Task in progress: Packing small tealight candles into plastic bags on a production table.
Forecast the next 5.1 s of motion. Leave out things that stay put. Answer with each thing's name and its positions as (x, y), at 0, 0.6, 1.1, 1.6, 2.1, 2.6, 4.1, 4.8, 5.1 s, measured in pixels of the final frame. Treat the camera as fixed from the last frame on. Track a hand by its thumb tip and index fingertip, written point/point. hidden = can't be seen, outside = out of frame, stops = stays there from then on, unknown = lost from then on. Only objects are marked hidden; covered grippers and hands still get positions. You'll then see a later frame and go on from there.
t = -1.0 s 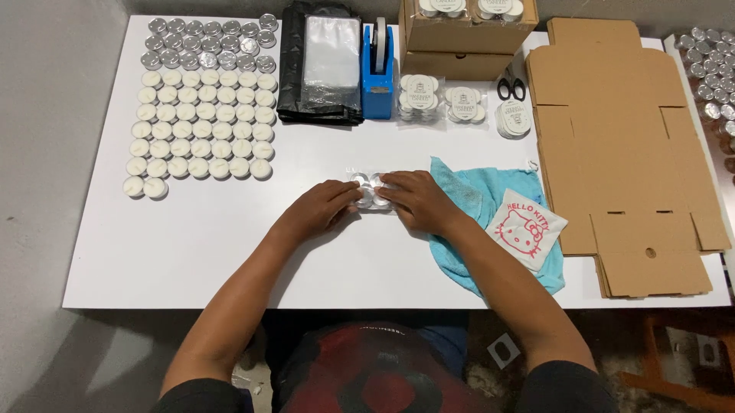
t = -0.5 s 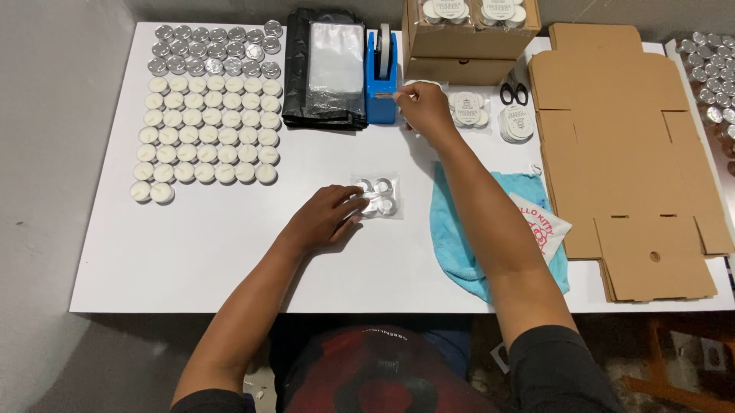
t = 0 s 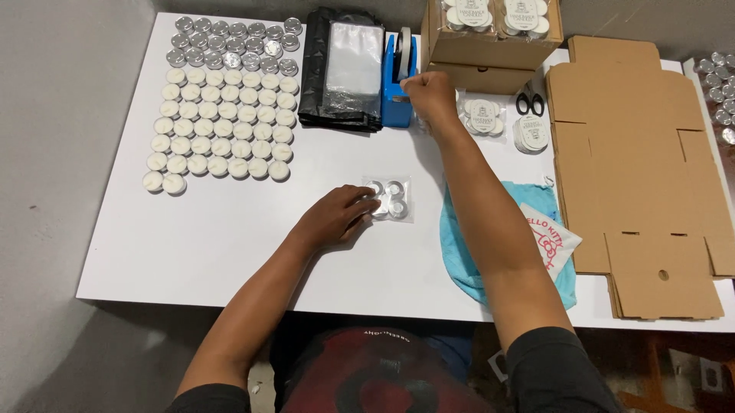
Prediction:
clear plastic bag of tealight candles: (387, 200) (387, 200) (387, 200) (387, 200) (386, 197) (385, 197) (451, 154) (491, 108) (487, 109)
piece of clear tape: (402, 79) (402, 106) (397, 167) (387, 192) (385, 195) hidden hidden hidden hidden
left hand: (367, 216)/(376, 204) (370, 219)/(376, 203) (371, 218)/(376, 204) (370, 220)/(375, 205) (370, 221)/(376, 204) (369, 214)/(374, 203) (363, 198)/(366, 180) stops
right hand: (408, 84)/(406, 96) (405, 111)/(417, 101) (401, 163)/(398, 159) (392, 192)/(390, 189) (391, 194)/(390, 185) (401, 227)/(393, 194) (468, 153)/(471, 146) (513, 108)/(515, 102) (504, 104)/(507, 100)

